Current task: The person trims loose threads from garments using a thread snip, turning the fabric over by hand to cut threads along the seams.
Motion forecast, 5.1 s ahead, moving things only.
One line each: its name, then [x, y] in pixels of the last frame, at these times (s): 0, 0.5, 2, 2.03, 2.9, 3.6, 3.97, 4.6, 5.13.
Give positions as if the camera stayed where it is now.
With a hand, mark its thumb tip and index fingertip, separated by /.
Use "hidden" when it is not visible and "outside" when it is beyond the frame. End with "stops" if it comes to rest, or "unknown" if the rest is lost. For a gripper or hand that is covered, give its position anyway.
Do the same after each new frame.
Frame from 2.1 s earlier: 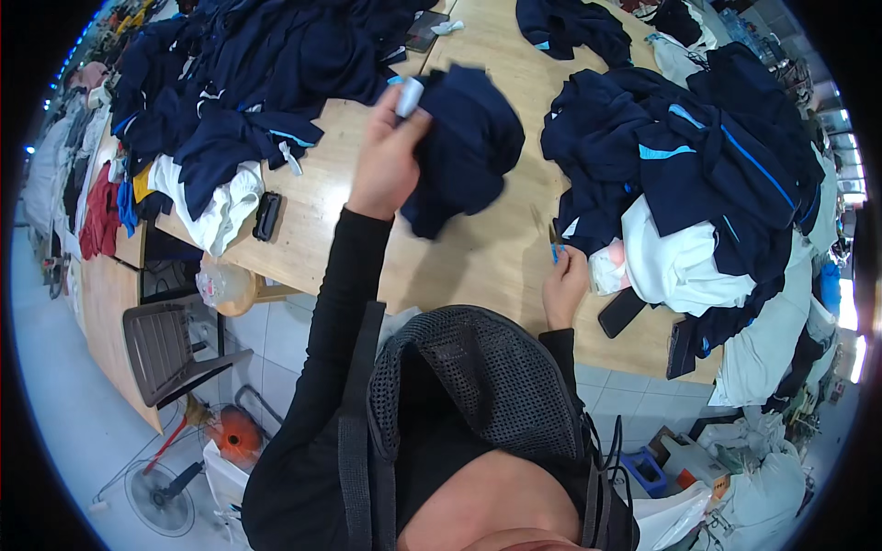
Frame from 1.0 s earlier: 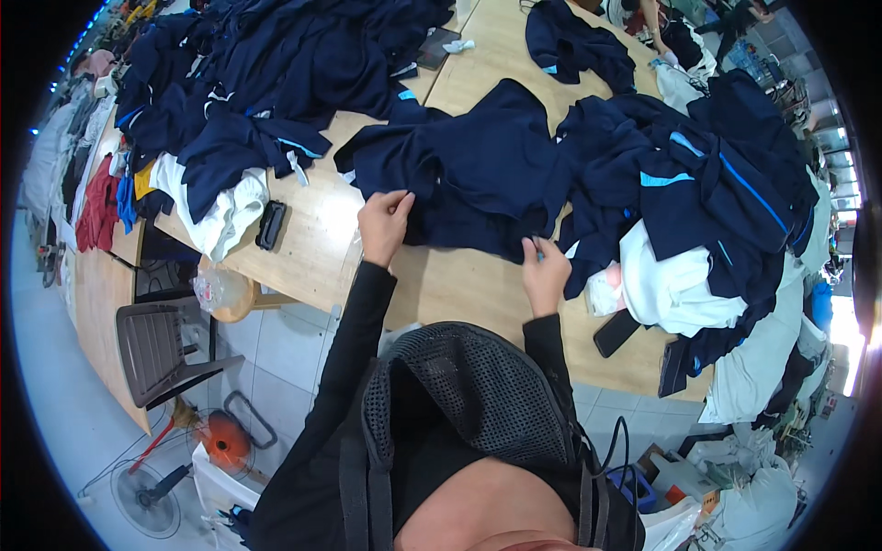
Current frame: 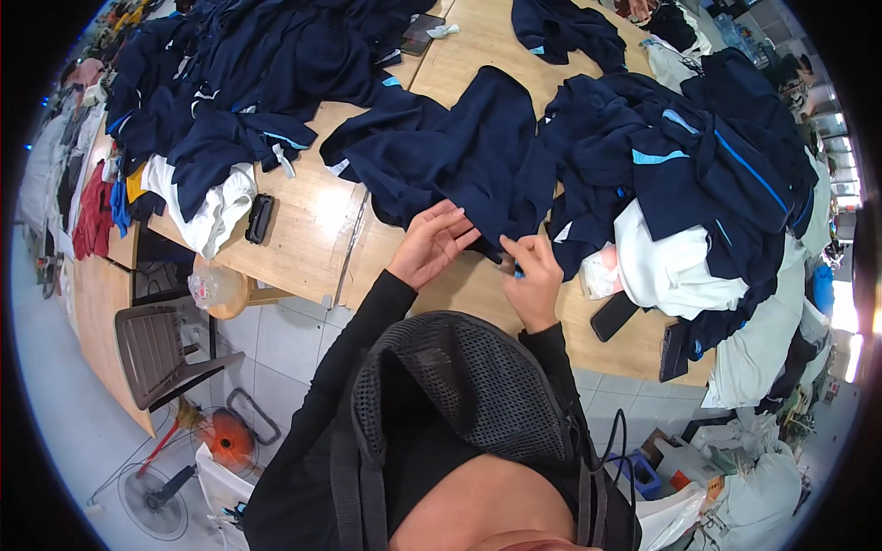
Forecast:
left hand: [461, 211]/[468, 199] [479, 254]/[458, 241] [466, 241]/[420, 223] [466, 241]/[420, 223] [470, 244]/[427, 228] [475, 245]/[440, 237] [475, 244]/[440, 235] [475, 240]/[441, 231] [465, 234]/[433, 224]
right hand: [513, 261]/[505, 241] [481, 243]/[483, 214] [488, 254]/[506, 251] [488, 254]/[506, 251] [493, 250]/[515, 248] [501, 246]/[505, 242] [500, 242]/[505, 234] [494, 236]/[502, 239] [500, 243]/[504, 240]

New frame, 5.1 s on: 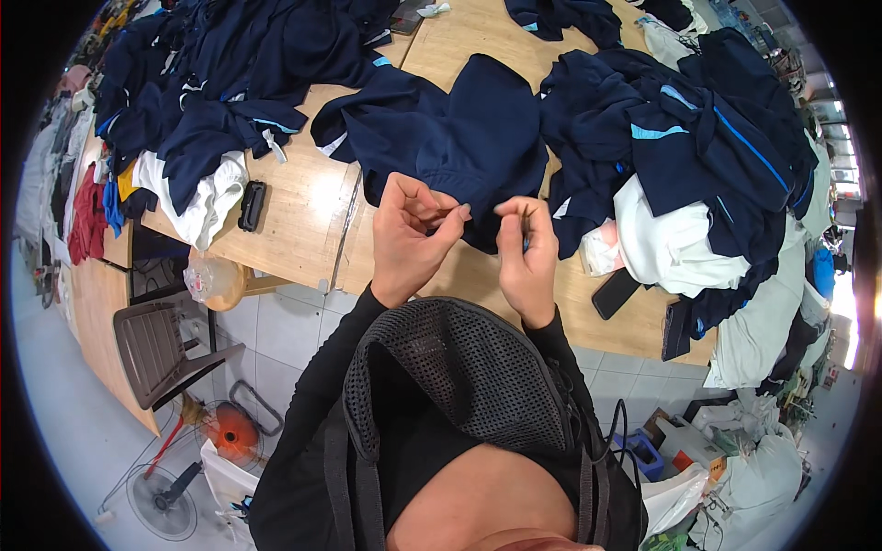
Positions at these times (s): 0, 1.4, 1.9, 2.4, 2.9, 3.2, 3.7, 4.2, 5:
navy blue shorts: [441, 141] [441, 153] [456, 176] [459, 187] [460, 183] [477, 165] [495, 162] [488, 164] [443, 153]
blue-handled thread snip: [525, 237] [557, 205] [592, 221] [595, 213] [584, 210] [547, 216] [487, 227] [485, 225] [523, 220]
left hand: [462, 210]/[429, 200] [474, 213]/[463, 181] [392, 172]/[401, 193] [415, 183]/[416, 191] [472, 229]/[470, 230] [477, 225]/[477, 216] [474, 217]/[473, 212] [468, 218]/[468, 213] [479, 221]/[474, 204]
right hand: [499, 218]/[503, 215] [531, 196]/[525, 204] [557, 201]/[569, 232] [557, 195]/[563, 218] [549, 193]/[551, 215] [526, 210]/[532, 197] [497, 229]/[505, 215] [486, 223]/[493, 212] [504, 203]/[507, 201]

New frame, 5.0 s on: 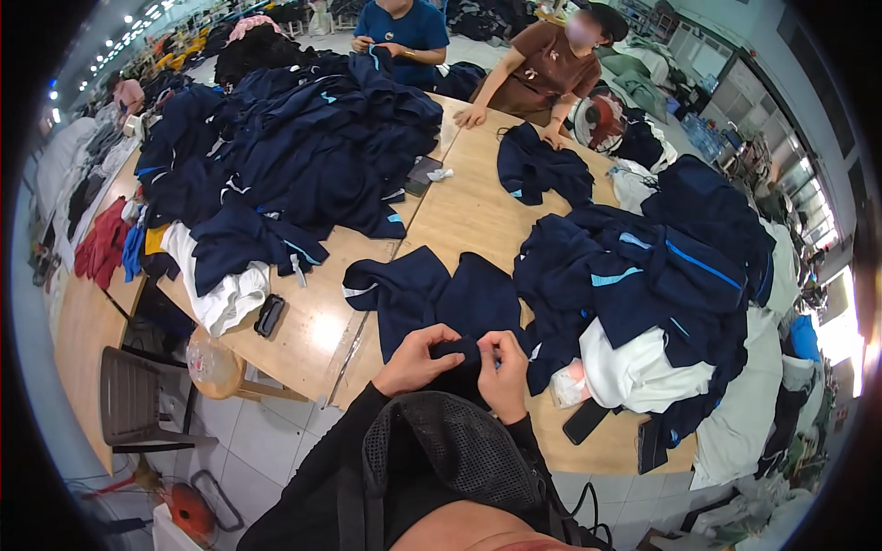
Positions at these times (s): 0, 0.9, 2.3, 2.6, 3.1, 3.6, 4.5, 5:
navy blue shorts: [438, 303] [437, 300] [440, 318] [441, 316] [441, 317] [441, 317] [449, 330] [438, 328]
blue-handled thread snip: [498, 358] [487, 360] [482, 372] [480, 374] [482, 372] [489, 369] [554, 369] [535, 364]
left hand: [463, 359]/[459, 345] [457, 357]/[458, 346] [451, 369]/[452, 366] [451, 370]/[452, 366] [451, 372]/[451, 369] [451, 372]/[451, 368] [441, 367]/[440, 356] [408, 349]/[408, 314]
right hand: [483, 344]/[486, 343] [464, 351]/[465, 340] [463, 374]/[479, 361] [462, 375]/[479, 363] [464, 372]/[480, 364] [469, 369]/[482, 359] [538, 342]/[540, 333] [511, 426]/[471, 416]

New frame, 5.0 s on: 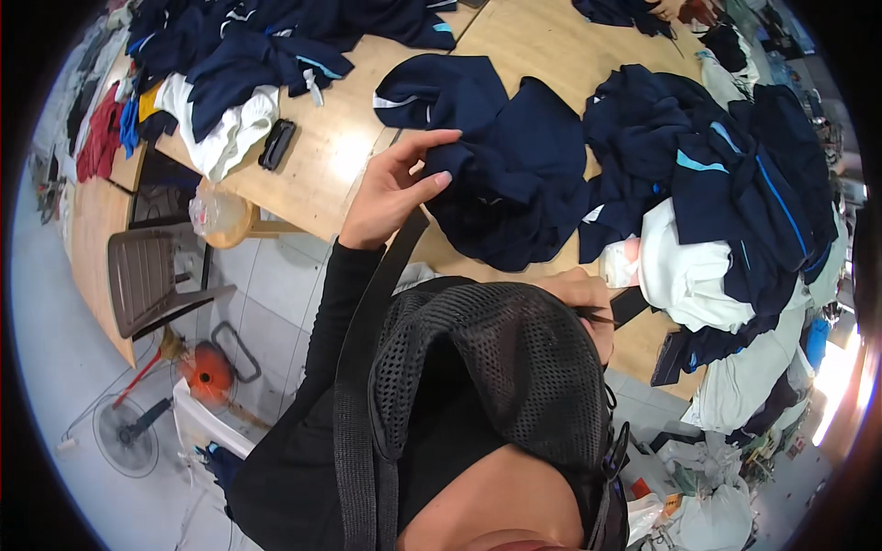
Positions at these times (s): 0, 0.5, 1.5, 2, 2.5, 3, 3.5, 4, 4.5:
navy blue shorts: [496, 158] [514, 140] [500, 144] [507, 135] [512, 141] [510, 135] stops
blue-handled thread snip: [611, 235] [589, 220] [577, 251] [580, 241] [569, 226] [558, 212] [580, 237] [577, 224] [552, 213]
left hand: [451, 181]/[457, 134] [509, 226]/[556, 149] [495, 150]/[478, 78] [524, 192]/[528, 128] [527, 185]/[525, 123] [531, 193]/[530, 145] [524, 183]/[517, 175] [514, 178]/[506, 175] [525, 186]/[521, 180]
right hand: [580, 323]/[527, 291] [548, 195]/[554, 197] [543, 233]/[549, 221] [552, 190]/[566, 174] [592, 208]/[595, 204] [534, 200]/[561, 201] [530, 204]/[573, 171] [558, 201]/[558, 208] [525, 197]/[553, 196]

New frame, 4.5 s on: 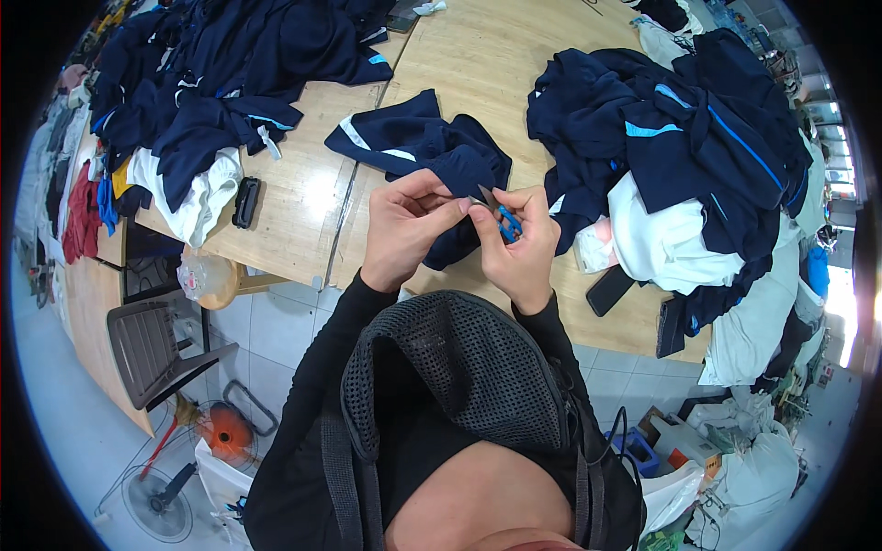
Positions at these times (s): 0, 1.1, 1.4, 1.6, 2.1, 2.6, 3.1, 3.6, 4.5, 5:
navy blue shorts: [438, 154] [424, 162] [457, 134] [444, 134] [441, 153] [441, 142] [439, 169] [455, 177] [443, 201] [456, 200]
blue-handled thread snip: [502, 218] [508, 192] [510, 208] [548, 200] [522, 254] [535, 246] [499, 230] [554, 229] [555, 234] [554, 256]
left hand: [468, 199]/[464, 194] [417, 153]/[420, 128] [480, 174]/[484, 135] [371, 155]/[365, 132] [407, 168]/[421, 182] [414, 168]/[449, 167] [432, 201]/[464, 193] [397, 192]/[419, 195] [386, 226]/[378, 203] [443, 213]/[452, 178]
right hand: [471, 209]/[500, 201] [480, 185]/[488, 178] [516, 167]/[513, 160] [556, 169]/[559, 159] [512, 235]/[501, 234] [529, 227]/[510, 223] [513, 181]/[488, 182] [526, 214]/[538, 182] [527, 226]/[519, 234] [539, 238]/[530, 237]

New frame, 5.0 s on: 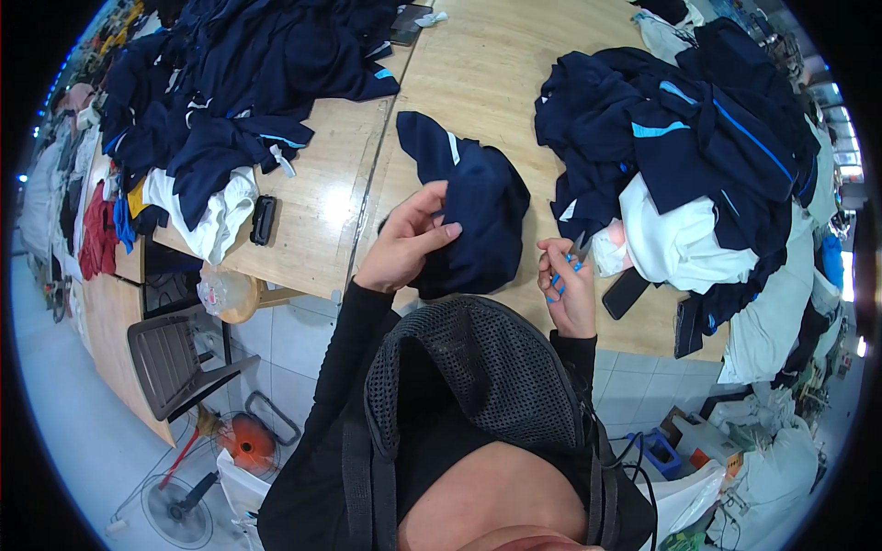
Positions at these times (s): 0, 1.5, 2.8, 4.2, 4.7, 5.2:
navy blue shorts: [469, 214] [486, 192] [512, 202] [540, 209] [534, 217] [516, 214]
blue-handled thread snip: [568, 264] [605, 257] [614, 247] [620, 240] [607, 226] [571, 241]
left hand: [456, 227]/[464, 192] [376, 183]/[401, 184] [361, 161]/[390, 161] [430, 195]/[429, 175] [531, 232]/[532, 246] [501, 196]/[520, 201]
right hand: [552, 247]/[543, 246] [605, 233]/[592, 228] [618, 216]/[613, 215] [611, 213]/[605, 213] [569, 219]/[562, 210] [531, 219]/[542, 201]

